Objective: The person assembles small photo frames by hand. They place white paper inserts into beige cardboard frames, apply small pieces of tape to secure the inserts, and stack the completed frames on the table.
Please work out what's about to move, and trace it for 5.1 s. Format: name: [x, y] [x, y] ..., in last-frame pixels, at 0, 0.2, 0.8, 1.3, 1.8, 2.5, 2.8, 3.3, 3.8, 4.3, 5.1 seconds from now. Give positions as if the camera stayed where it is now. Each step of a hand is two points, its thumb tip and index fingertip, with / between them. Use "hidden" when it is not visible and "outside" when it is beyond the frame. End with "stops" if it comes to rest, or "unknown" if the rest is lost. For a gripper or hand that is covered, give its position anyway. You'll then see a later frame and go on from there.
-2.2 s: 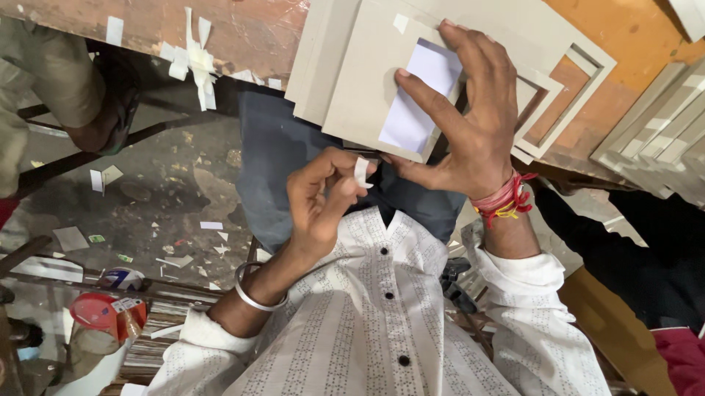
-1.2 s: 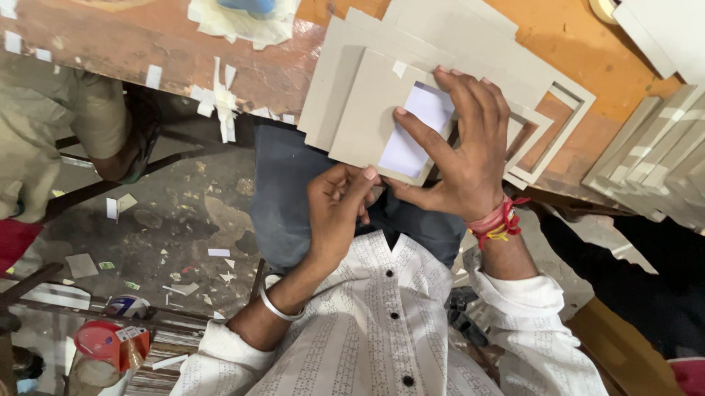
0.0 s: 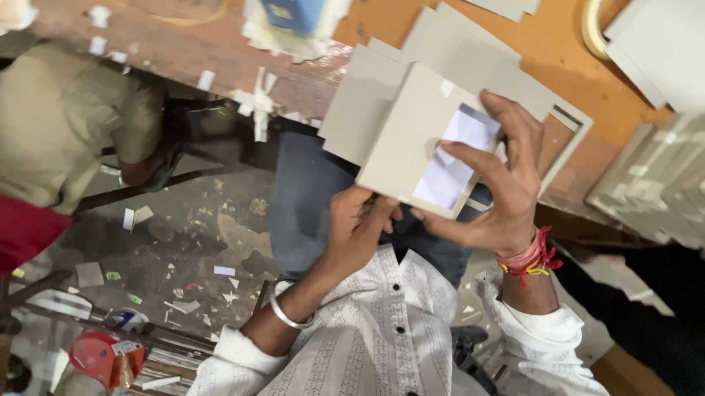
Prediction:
folded beige cardboard frame with window: [432, 141] [430, 170] [473, 172] [472, 170] [471, 160] [569, 306] [468, 174] [682, 212] outside outside hidden
small piece of masking tape: [405, 216] [411, 232] [428, 234] hidden hidden hidden hidden [626, 199] hidden hidden hidden
left hand: [396, 196]/[402, 200] [401, 218]/[399, 213] [402, 216]/[412, 190] [427, 204]/[438, 197] [414, 171]/[427, 159] [500, 306]/[490, 255] [435, 214]/[408, 152] [651, 253]/[602, 100] outside outside [687, 204]/outside
right hand: [420, 208]/[443, 149] [431, 240]/[446, 178] [449, 241]/[494, 185] [435, 211]/[483, 183] [447, 240]/[511, 203] [543, 342]/[605, 345] [514, 334]/[549, 329] [614, 313]/[651, 352] outside outside outside

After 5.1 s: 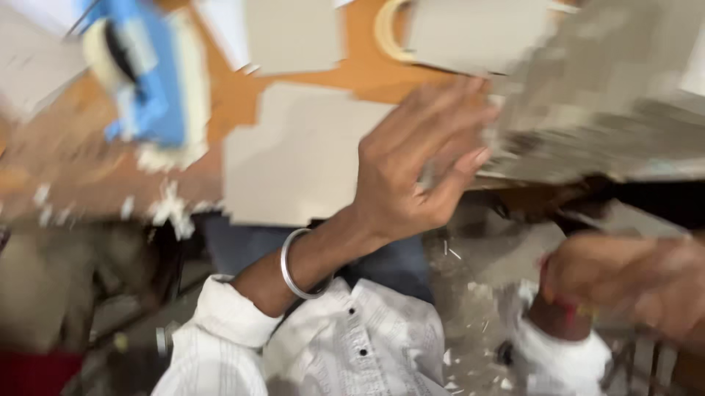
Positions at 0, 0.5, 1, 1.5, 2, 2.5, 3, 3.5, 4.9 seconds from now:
beige cardboard cutout with white backing: [314, 171] [314, 185] [282, 158] [283, 191] [308, 128] [275, 130] [273, 142] [276, 136] [305, 151]
left hand: [467, 158]/[472, 121] [292, 230]/[301, 207] [240, 235]/[243, 207] [246, 239]/[232, 211] [285, 231]/[226, 202] [310, 198]/[303, 194] [297, 203]/[294, 198] [117, 159]/[122, 173] [311, 230]/[263, 217]
right hand: [612, 180]/[687, 159] [379, 210]/[373, 213] [333, 214]/[336, 175] [315, 216]/[332, 188] [325, 160]/[339, 128] [299, 201]/[288, 133] [293, 211]/[289, 172] [302, 205]/[303, 163] [318, 205]/[320, 163]

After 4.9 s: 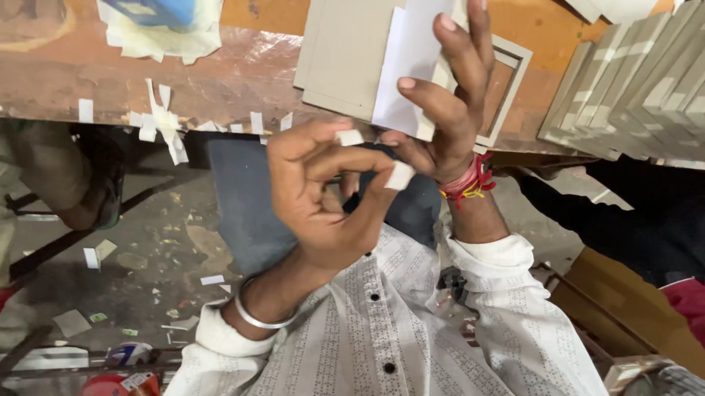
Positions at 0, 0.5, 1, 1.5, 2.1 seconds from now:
beige cardboard cutout with white backing: [413, 55] [421, 52] [425, 61] [438, 59] [432, 58]
small piece of masking tape: [400, 176] [421, 133] [420, 119] [432, 118] [421, 115]
small piece of masking tape: [349, 137] [362, 97] [359, 109] [342, 92] hidden
left hand: [395, 171]/[337, 135] [412, 135]/[351, 104] [411, 134]/[355, 107] [388, 115]/[342, 85] [404, 54]/[370, 6]
right hand: [381, 133]/[406, 77] [364, 135]/[395, 69] [372, 126]/[395, 70] [423, 141]/[414, 60] [383, 123]/[496, 49]

